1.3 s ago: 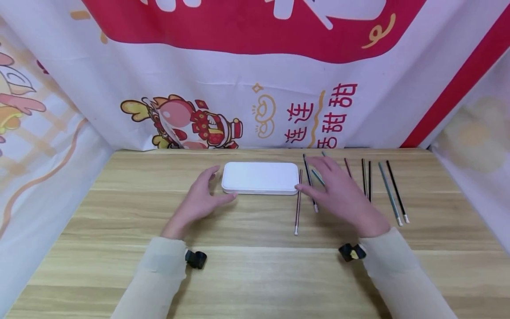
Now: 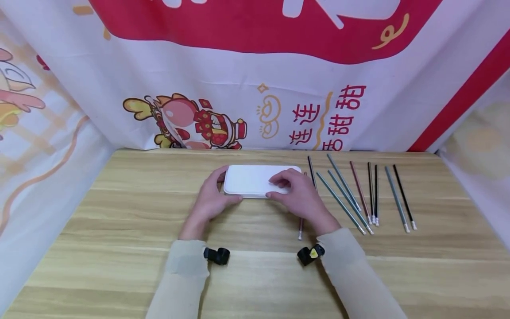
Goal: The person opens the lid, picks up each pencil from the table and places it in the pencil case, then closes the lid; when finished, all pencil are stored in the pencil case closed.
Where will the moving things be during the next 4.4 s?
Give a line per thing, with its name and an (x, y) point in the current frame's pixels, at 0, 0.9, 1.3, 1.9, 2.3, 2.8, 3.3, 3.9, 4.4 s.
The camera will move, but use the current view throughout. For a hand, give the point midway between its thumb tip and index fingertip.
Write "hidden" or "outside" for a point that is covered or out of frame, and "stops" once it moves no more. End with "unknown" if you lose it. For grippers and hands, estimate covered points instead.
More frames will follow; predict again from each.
right hand: (265, 188) (265, 188) (264, 189) (258, 188) (260, 180) (257, 182) (255, 190) (258, 188) (280, 184)

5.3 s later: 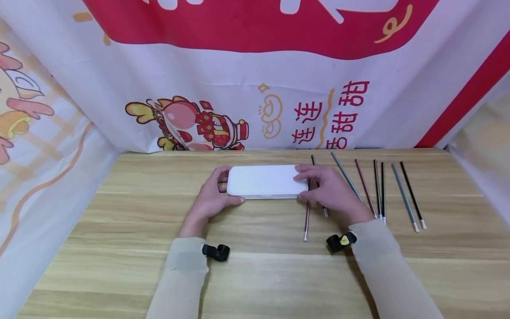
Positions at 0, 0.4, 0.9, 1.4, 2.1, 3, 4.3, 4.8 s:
right hand: (292, 188) (293, 180) (296, 152) (296, 137) (299, 138) (309, 135) (412, 191) (427, 208)

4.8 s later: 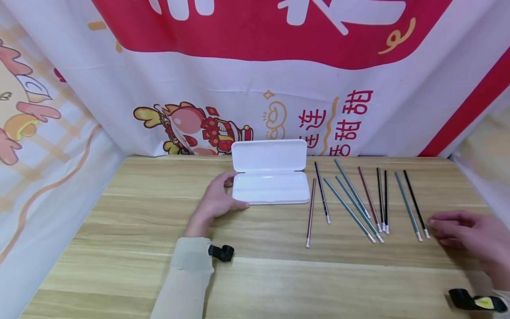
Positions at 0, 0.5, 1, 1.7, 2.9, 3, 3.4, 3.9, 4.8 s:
black pencil: (416, 203) (416, 203) (415, 203) (412, 203) (414, 182) (411, 183) (389, 181) (327, 166) (274, 180)
right hand: (430, 216) (426, 220) (422, 222) (421, 224) (418, 208) (414, 208) (395, 208) (350, 185) (298, 178)

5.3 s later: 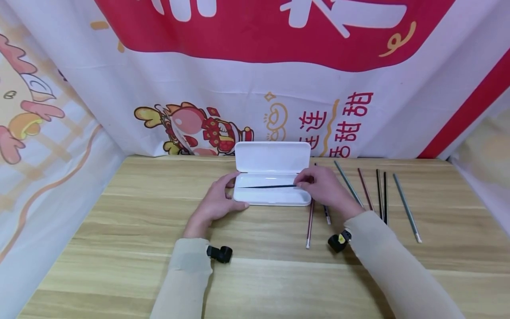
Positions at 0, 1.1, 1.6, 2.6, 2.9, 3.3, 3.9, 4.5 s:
teal pencil: (407, 207) (407, 207) (407, 207) (407, 207) (407, 207) (407, 207) (407, 207) (423, 213)
right hand: (293, 183) (291, 186) (301, 168) (363, 201) (385, 211) (414, 222) (418, 228) (414, 229)

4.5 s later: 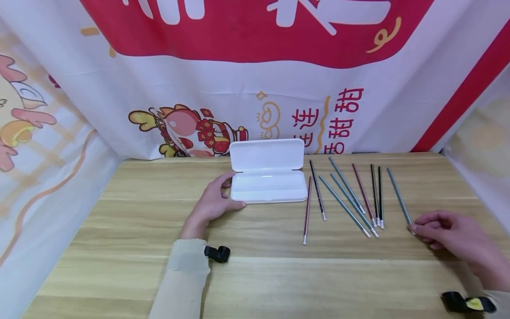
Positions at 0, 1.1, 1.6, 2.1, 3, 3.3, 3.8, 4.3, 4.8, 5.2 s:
teal pencil: (401, 200) (399, 201) (404, 194) (406, 179) (349, 186) (318, 173) (284, 171) (273, 177) (270, 183) (268, 184)
right hand: (409, 222) (410, 224) (415, 218) (411, 210) (371, 211) (343, 193) (313, 179) (302, 178) (295, 177) (293, 179)

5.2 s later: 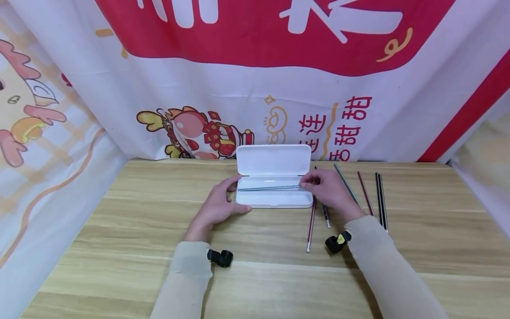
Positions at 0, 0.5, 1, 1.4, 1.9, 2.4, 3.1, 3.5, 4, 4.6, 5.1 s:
right hand: (298, 184) (297, 185) (297, 185) (299, 183) (307, 176) (315, 182) (353, 204) (381, 218) (385, 220) stops

